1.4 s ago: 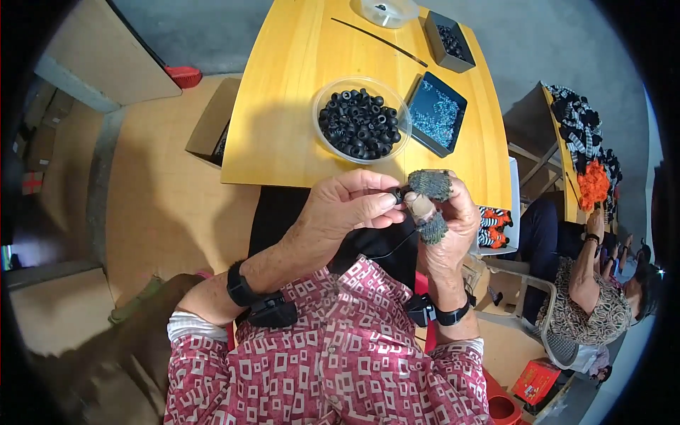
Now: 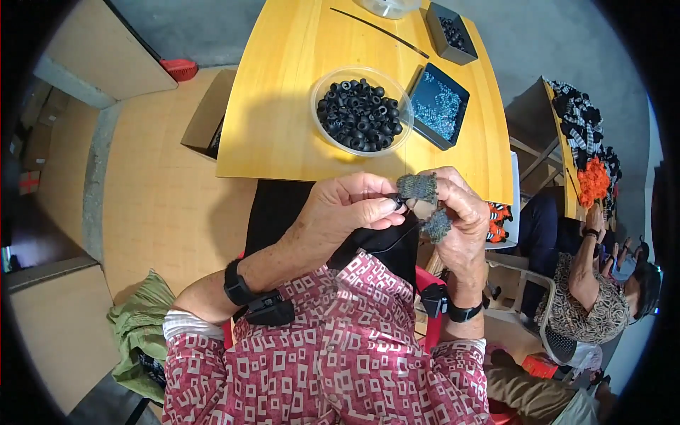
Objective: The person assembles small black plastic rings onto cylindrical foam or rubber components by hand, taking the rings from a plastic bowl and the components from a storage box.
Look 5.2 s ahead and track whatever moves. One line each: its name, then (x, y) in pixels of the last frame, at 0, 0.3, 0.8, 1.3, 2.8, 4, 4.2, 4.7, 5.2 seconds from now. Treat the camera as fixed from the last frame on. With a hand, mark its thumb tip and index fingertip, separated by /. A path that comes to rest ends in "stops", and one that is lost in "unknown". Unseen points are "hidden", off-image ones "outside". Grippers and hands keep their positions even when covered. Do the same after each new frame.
left hand: (388, 203)/(399, 191) (390, 202)/(399, 193) (388, 202)/(397, 192) (382, 199)/(392, 192) (380, 204)/(388, 195) (379, 198)/(390, 189) stops
right hand: (412, 205)/(412, 190) (412, 206)/(414, 188) (415, 206)/(416, 191) (396, 208)/(399, 192) (391, 211)/(399, 199) (400, 208)/(404, 192) (398, 209)/(402, 193) (397, 205)/(400, 192) (387, 214)/(394, 195)

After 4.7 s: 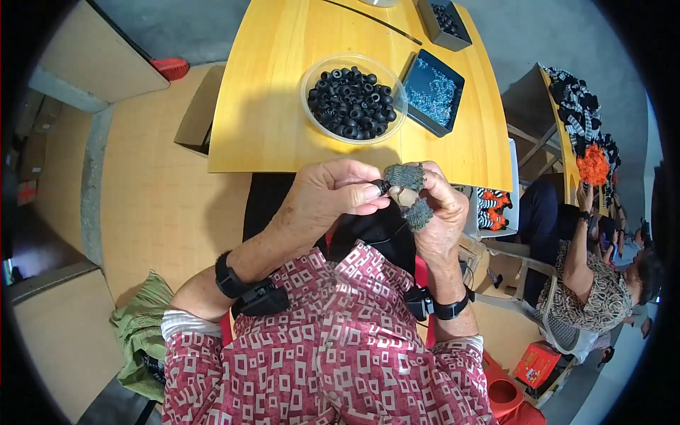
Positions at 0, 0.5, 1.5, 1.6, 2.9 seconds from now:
right hand: (394, 194)/(397, 180) (385, 204)/(391, 184) (375, 197)/(385, 180) (375, 197)/(385, 180) (383, 202)/(393, 181)

